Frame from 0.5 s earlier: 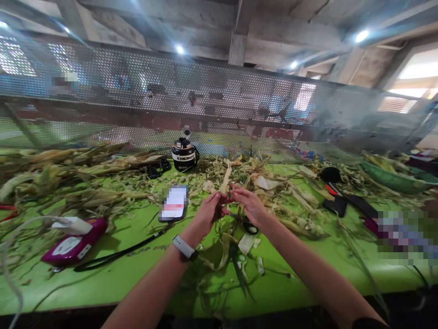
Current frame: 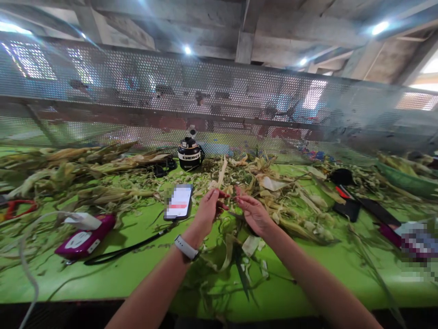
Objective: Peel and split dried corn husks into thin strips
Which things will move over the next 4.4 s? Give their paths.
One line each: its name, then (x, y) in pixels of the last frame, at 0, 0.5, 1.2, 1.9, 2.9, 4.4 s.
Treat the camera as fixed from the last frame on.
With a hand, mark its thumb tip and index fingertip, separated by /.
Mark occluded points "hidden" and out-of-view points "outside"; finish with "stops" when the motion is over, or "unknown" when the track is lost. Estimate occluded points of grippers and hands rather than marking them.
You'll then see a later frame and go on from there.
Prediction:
pale corn husk strip bundle: (221, 178) (235, 188) (241, 187) (239, 191) (250, 209) hidden
left hand: (221, 191)/(224, 196) (235, 198)/(231, 208) (234, 198)/(232, 205) (234, 202)/(233, 210) (241, 215)/(236, 226) unknown
right hand: (239, 203)/(240, 200) (237, 205)/(239, 203) (241, 201)/(238, 199) (238, 209)/(240, 213) (266, 195)/(268, 196) (254, 201)/(251, 204)

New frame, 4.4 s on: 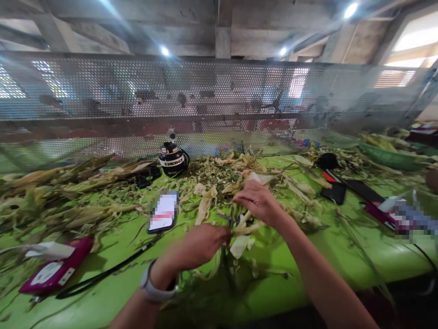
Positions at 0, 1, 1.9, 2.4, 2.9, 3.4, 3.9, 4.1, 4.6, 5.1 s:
pale corn husk strip bundle: hidden (223, 189) (220, 188) (219, 188) (217, 189) (220, 188) (224, 201) (226, 201) (228, 206) (230, 209)
right hand: (235, 200)/(235, 204) (226, 202)/(229, 210) (218, 213)/(220, 209) (220, 215)/(218, 219) (222, 210)/(222, 215) (228, 206)/(226, 209) (228, 201)/(233, 207) (229, 202)/(233, 208) (231, 193)/(236, 203) (231, 195)/(231, 194)

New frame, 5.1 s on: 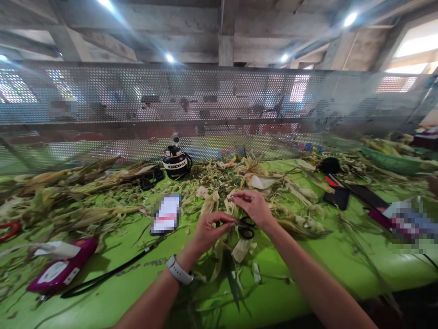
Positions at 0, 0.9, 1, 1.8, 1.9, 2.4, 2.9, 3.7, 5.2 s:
pale corn husk strip bundle: (231, 212) (231, 222) (231, 222) (234, 232) (235, 232) (236, 231) (232, 234) (229, 228) (229, 222)
left hand: (234, 222)/(234, 222) (237, 227)/(232, 232) (236, 225)/(231, 230) (234, 224)/(232, 220) (234, 224)/(232, 220) (234, 228)/(231, 225) (230, 230)/(229, 228) (227, 217)/(232, 214) (219, 207)/(214, 202)
right hand: (233, 198)/(232, 197) (227, 206)/(224, 199) (227, 206)/(225, 196) (240, 226)/(232, 222) (239, 225)/(234, 224) (240, 232)/(241, 232) (238, 226)/(229, 221) (231, 216)/(230, 215) (239, 212)/(243, 213)

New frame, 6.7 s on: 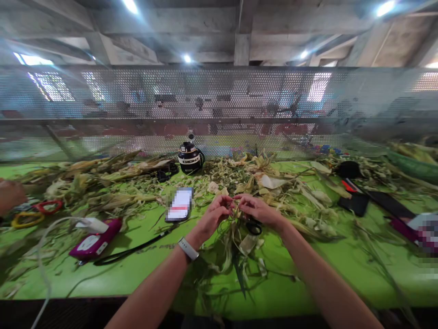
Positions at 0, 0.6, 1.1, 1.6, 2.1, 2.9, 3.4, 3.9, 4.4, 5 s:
pale corn husk strip bundle: (233, 217) (232, 213) (230, 211) (230, 213) (233, 221) (224, 206) (233, 221) (242, 213) (246, 222) (213, 178)
left hand: (229, 213)/(231, 202) (227, 209)/(232, 211) (224, 207)/(229, 210) (232, 201)/(229, 215) (240, 212)/(235, 218) (224, 197)/(219, 201) (234, 210)/(229, 211) (236, 206)/(233, 212) (252, 228)/(248, 224) (220, 193)/(217, 186)
right hand: (238, 207)/(242, 211) (237, 209)/(240, 213) (237, 211)/(239, 215) (233, 207)/(236, 212) (233, 203)/(237, 206) (245, 197)/(252, 204) (251, 189)/(257, 199) (255, 185)/(261, 197) (256, 184)/(259, 197) (254, 223)/(253, 218)

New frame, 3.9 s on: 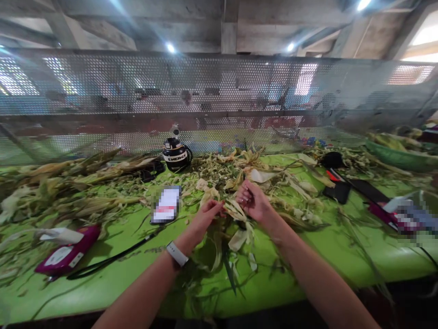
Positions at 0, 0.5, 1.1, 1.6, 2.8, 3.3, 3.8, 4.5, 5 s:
pale corn husk strip bundle: (231, 209) (236, 218) (199, 175) (199, 173) (203, 174) (209, 173) (210, 174) (209, 172) (205, 172)
black-handled scissors: (242, 222) (242, 222) (239, 218) (241, 216) (229, 206) (225, 198) (227, 197) (229, 205) (230, 207)
left hand: (225, 203)/(222, 210) (241, 224)/(237, 220) (207, 191)/(205, 184) (207, 191)/(203, 182) (206, 189)/(200, 185) (209, 192)/(205, 187) (210, 193)/(207, 188) (205, 189)/(201, 181) (203, 188)/(199, 183)
right hand: (243, 180)/(250, 193) (244, 180)/(248, 193) (245, 218)/(243, 213) (248, 220)/(247, 216) (222, 211)/(229, 210) (226, 206)/(232, 202) (229, 205)/(235, 202) (227, 209)/(235, 213) (225, 213)/(234, 213)

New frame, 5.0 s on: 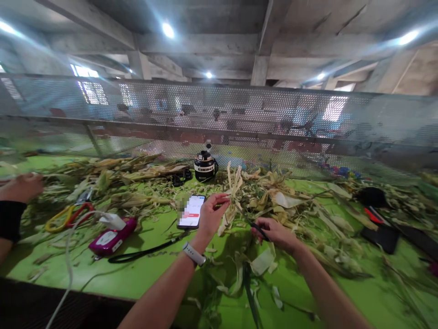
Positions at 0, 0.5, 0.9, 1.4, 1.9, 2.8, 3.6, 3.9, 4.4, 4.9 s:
pale corn husk strip bundle: (233, 187) (238, 190) (238, 189) (238, 192) (235, 191) (234, 194) (247, 194) (249, 193) (241, 190) (246, 198)
black-handled scissors: (255, 227) (256, 227) (256, 227) (256, 226) (259, 225) (255, 226) (254, 222) (255, 222) (264, 231) (253, 243)
right hand: (249, 232)/(257, 234) (251, 232)/(258, 234) (251, 233)/(258, 235) (251, 233)/(257, 235) (253, 231)/(261, 234) (250, 234)/(258, 235) (262, 225)/(256, 237) (262, 226)/(257, 236) (264, 243)/(266, 236) (261, 234)/(262, 234)

